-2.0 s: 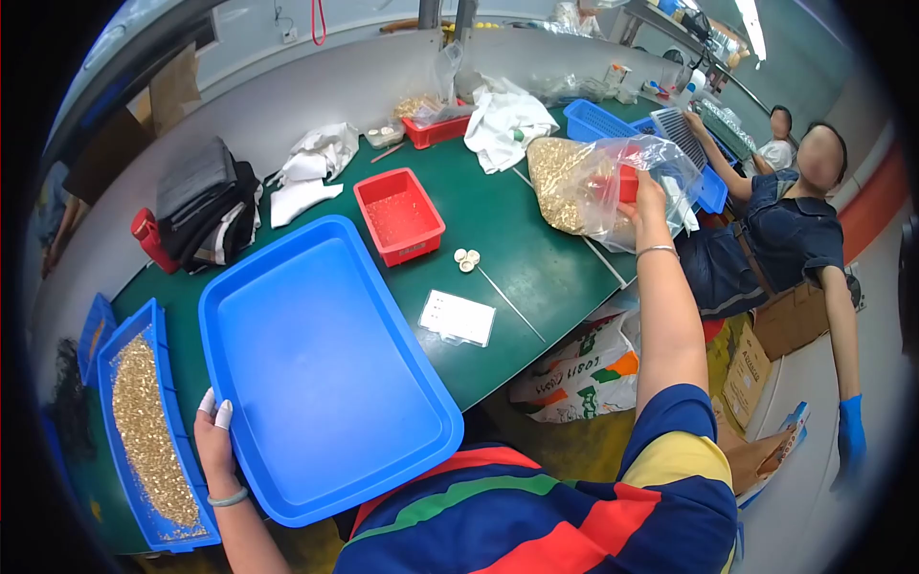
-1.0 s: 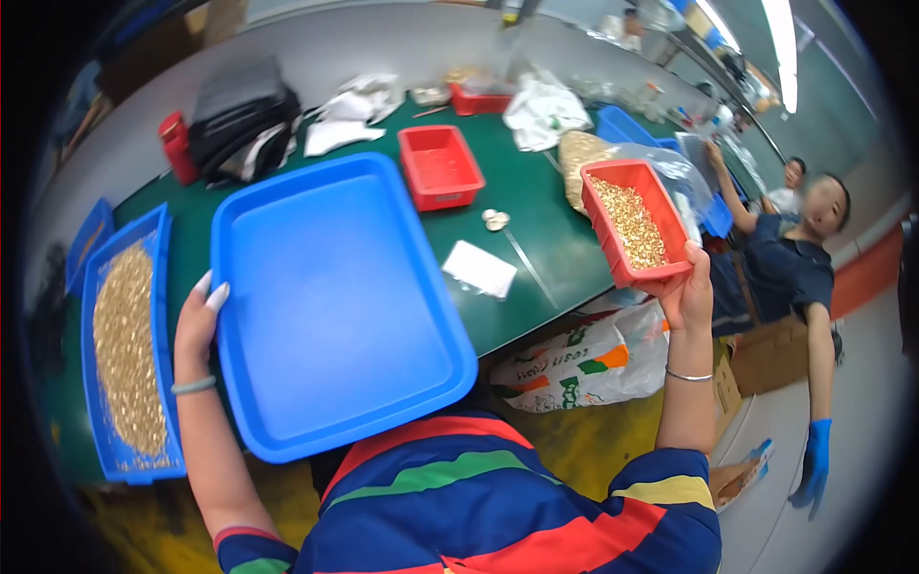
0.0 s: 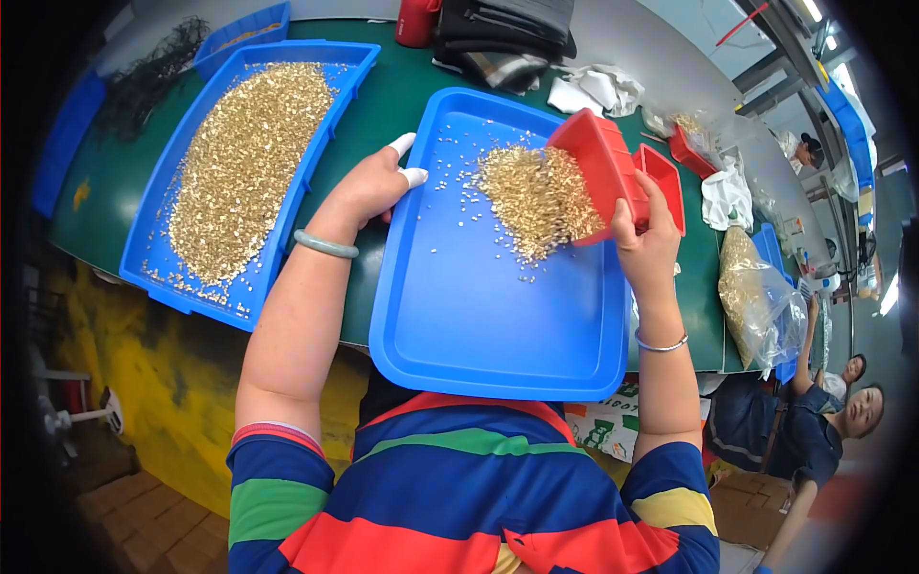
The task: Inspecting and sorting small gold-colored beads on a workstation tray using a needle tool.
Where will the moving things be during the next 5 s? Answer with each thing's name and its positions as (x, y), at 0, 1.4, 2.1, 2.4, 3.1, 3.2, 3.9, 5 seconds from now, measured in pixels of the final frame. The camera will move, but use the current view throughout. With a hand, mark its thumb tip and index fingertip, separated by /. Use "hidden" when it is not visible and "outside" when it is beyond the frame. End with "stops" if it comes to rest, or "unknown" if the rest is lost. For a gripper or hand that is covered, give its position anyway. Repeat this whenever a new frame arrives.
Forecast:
shallow blue plastic tray: (505, 251) (552, 243) (554, 302) (561, 303) (543, 281) (540, 272) (560, 265) (578, 250)
small red plastic bin: (596, 177) (726, 266) (725, 282) stops
batch of gold beads: (538, 198) (555, 188) (557, 240) (561, 259) (553, 263) (546, 252) (558, 239) (577, 220)
left hand: (425, 174)/(413, 140) (469, 155)/(452, 122) (444, 282)/(440, 236) (443, 299)/(436, 246) (425, 260)/(424, 216) (428, 251)/(427, 210) (432, 250)/(428, 210) (453, 226)/(446, 188)
right hand: (621, 203)/(640, 174) (748, 291)/(733, 282) (643, 334)/(656, 303) (648, 335)/(649, 307) (650, 313)/(652, 285) (650, 296)/(648, 270) (660, 291)/(659, 266) (672, 270)/(670, 247)

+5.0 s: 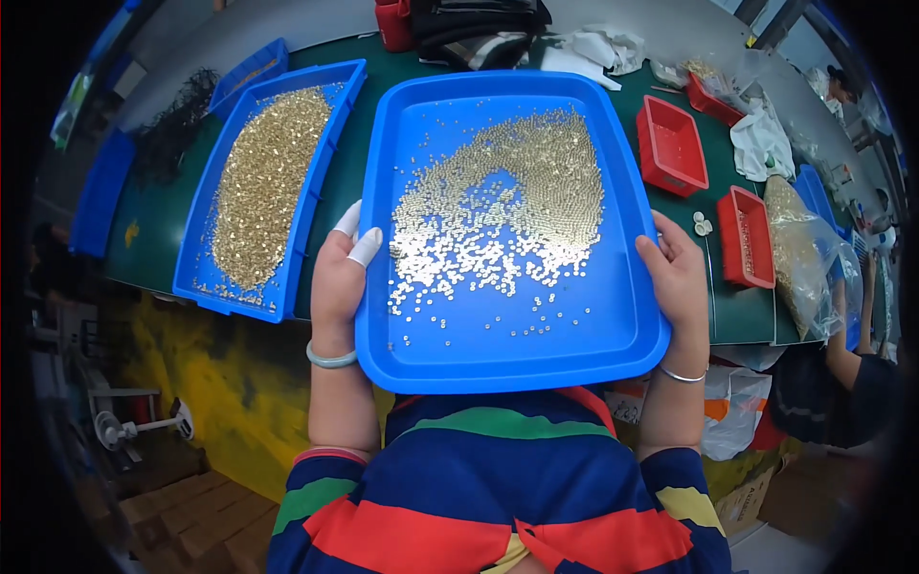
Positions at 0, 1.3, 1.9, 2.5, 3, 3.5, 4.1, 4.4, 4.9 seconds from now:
shallow blue plastic tray: (508, 234) (490, 243) (497, 246) (496, 253) (485, 245) (483, 263) (493, 247) (495, 252) (506, 248)
batch of gold beads: (503, 205) (496, 224) (505, 226) (494, 228) (480, 222) (486, 238) (488, 230) (490, 236) (505, 236)
left hand: (379, 232)/(382, 199) (349, 369)/(352, 354) (336, 320)/(318, 291) (362, 317)/(361, 289) (353, 310)/(359, 280) (341, 318)/(343, 284) (351, 311)/(353, 274) (352, 310)/(355, 274) (368, 305)/(370, 268)
right hand: (637, 241)/(640, 215) (609, 282)/(623, 242) (608, 290)/(629, 245) (620, 308)/(633, 255) (607, 293)/(615, 249) (622, 303)/(637, 256) (633, 298)/(650, 251) (614, 311)/(628, 263) (621, 301)/(630, 257)

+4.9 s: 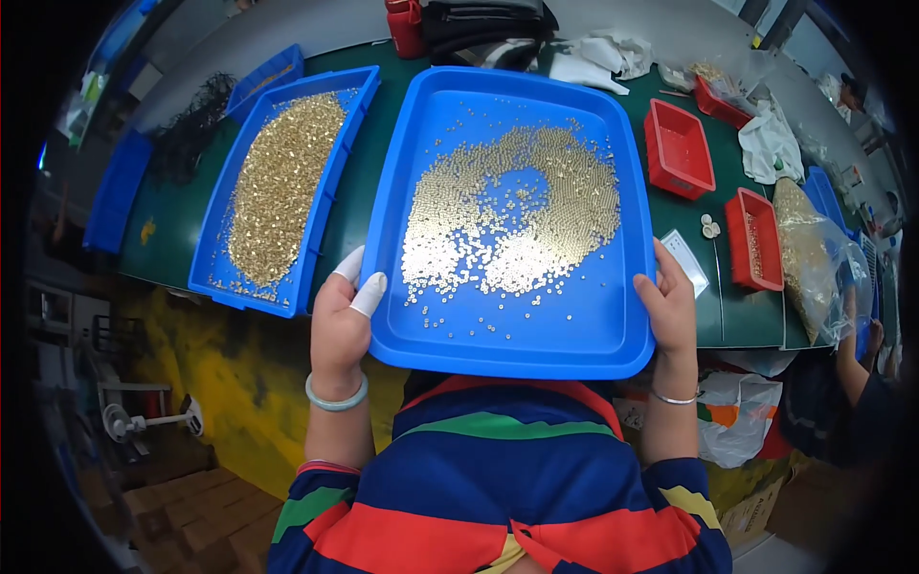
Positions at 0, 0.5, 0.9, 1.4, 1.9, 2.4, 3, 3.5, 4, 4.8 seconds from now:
shallow blue plastic tray: (513, 221) (520, 208) (510, 213) (523, 201) (503, 196) (499, 222) (474, 234) (476, 246) (489, 255) (509, 240)
batch of gold beads: (511, 210) (513, 198) (510, 205) (517, 191) (501, 188) (496, 215) (474, 230) (475, 241) (486, 252) (509, 241)
left hand: (378, 275)/(381, 241) (386, 271)/(393, 241) (372, 274)/(377, 244) (381, 256)/(386, 228) (364, 257)/(372, 226) (373, 276)/(376, 248) (350, 295)/(345, 275) (422, 378)/(428, 357) (396, 337)/(375, 295) (384, 286)/(375, 244)
right hand: (629, 276)/(637, 234) (641, 253)/(647, 210) (634, 273)/(646, 230) (640, 252)/(644, 210) (624, 263)/(637, 221) (615, 278)/(626, 240) (599, 285)/(613, 244) (578, 313)/(580, 303) (538, 382)/(523, 351) (658, 233)/(660, 215)

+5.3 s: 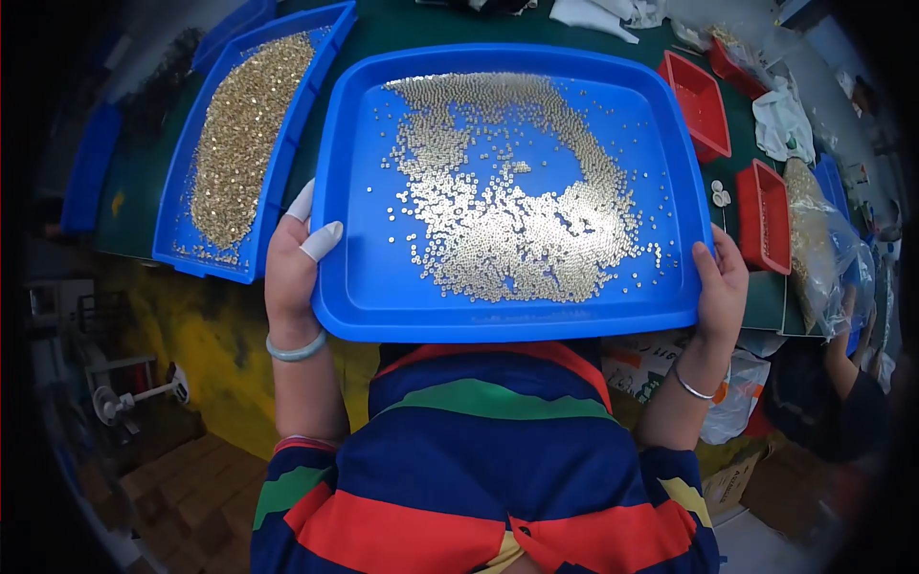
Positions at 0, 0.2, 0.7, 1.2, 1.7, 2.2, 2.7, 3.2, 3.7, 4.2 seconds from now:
shallow blue plastic tray: (510, 189) (509, 152) (519, 204) (489, 148) (493, 176) (525, 105) (527, 129) (541, 132) (551, 164) (518, 148)
batch of gold beads: (513, 191) (512, 153) (516, 206) (494, 150) (499, 178) (528, 108) (522, 132) (532, 133) (549, 166) (521, 150)
left hand: (337, 216)/(337, 167) (339, 195)/(337, 151) (348, 244)/(340, 190) (348, 167)/(347, 131) (342, 189)/(343, 147) (370, 130)/(364, 97) (356, 157)/(354, 120) (370, 148)/(368, 115) (383, 186)/(376, 145) (366, 171)/(363, 135)
right hand: (690, 238)/(693, 215) (692, 200)/(693, 181) (692, 249)/(694, 226) (660, 209)/(666, 190) (663, 227)/(670, 209) (679, 167)/(680, 153) (681, 195)/(685, 177) (680, 188)/(683, 172) (689, 220)/(694, 202) (675, 203)/(680, 187)

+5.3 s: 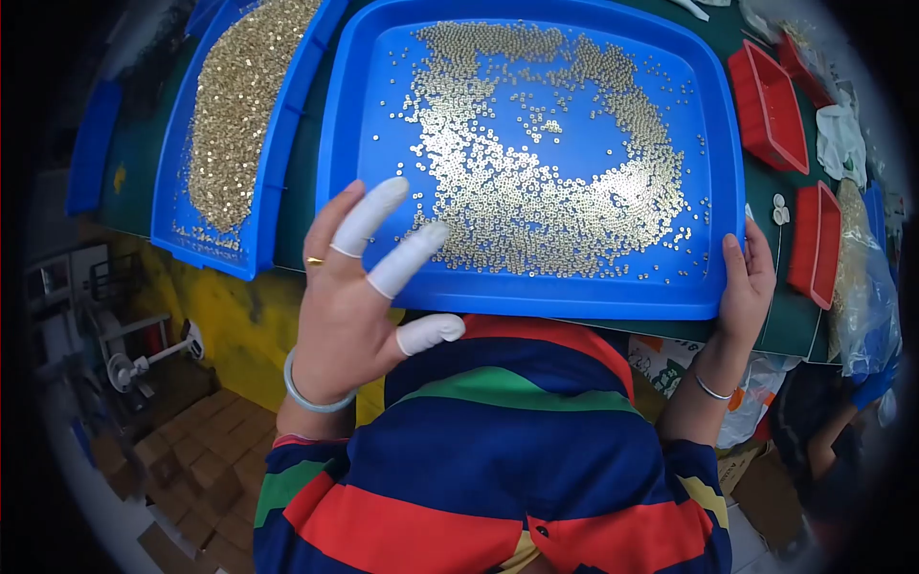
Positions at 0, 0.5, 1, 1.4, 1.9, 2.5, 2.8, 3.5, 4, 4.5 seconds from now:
single gold bead: hidden hidden hidden hidden hidden hidden hidden (688, 377) (646, 399) (651, 319)

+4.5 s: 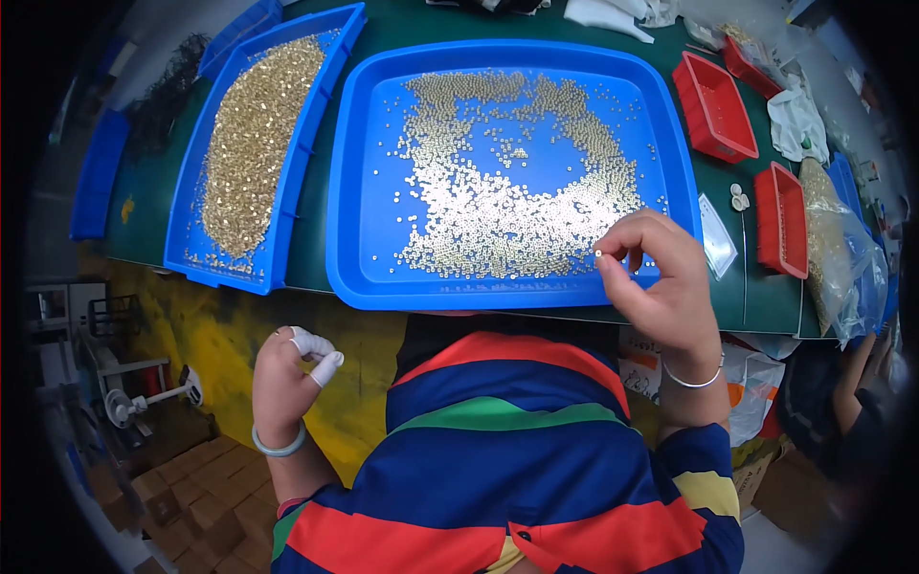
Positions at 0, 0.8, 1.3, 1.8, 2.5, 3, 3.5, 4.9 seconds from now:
left hand: (336, 358)/(327, 358) (329, 284)/(327, 271) (335, 280)/(333, 265) (336, 280)/(335, 267) (333, 284)/(332, 271) (318, 280)/(315, 267) (326, 249)/(327, 235) (383, 233)/(383, 220)
right hand: (605, 261)/(607, 254) (536, 169)/(525, 158) (534, 156)/(523, 150) (547, 143)/(543, 137) (528, 142)/(531, 136) (686, 82)/(689, 83) (713, 99)/(714, 96) (589, 211)/(563, 198)

